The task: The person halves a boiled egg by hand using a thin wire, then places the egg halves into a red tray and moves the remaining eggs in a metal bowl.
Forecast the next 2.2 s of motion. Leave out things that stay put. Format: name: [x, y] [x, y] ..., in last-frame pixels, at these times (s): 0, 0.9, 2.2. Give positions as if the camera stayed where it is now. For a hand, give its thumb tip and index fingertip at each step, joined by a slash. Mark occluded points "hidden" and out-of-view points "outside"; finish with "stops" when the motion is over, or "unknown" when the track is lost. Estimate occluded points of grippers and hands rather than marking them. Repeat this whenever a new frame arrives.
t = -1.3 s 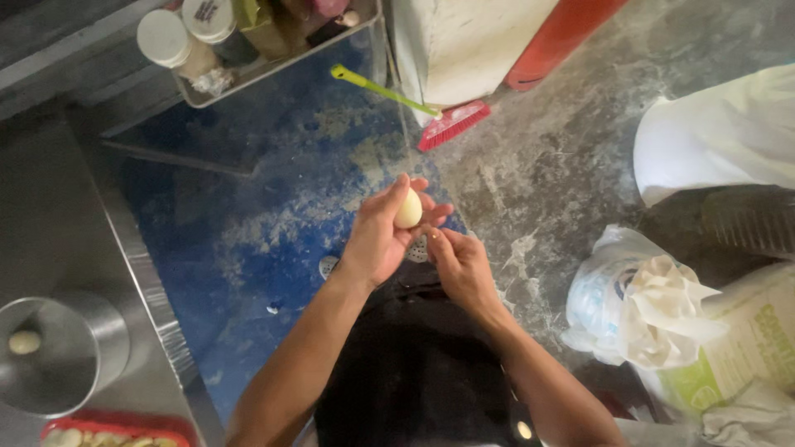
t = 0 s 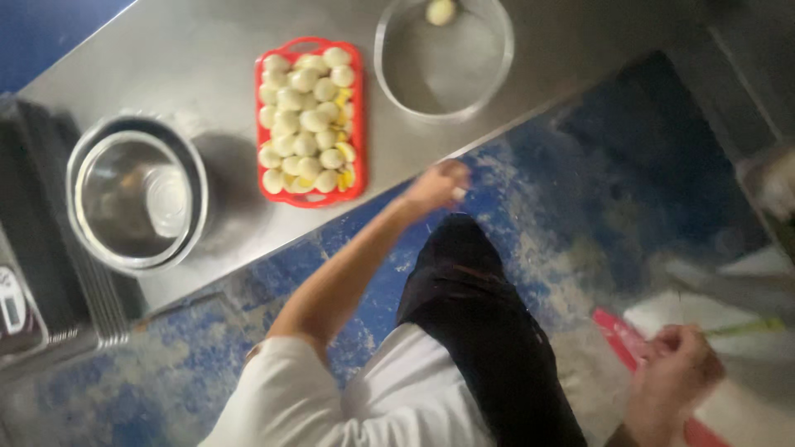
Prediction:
peeled boiled egg: [440, 11] [440, 45] outside
left hand: [464, 182]/[465, 172] [432, 78]/[432, 49] outside
right hand: [664, 338]/[658, 341] [701, 335]/[667, 345] outside

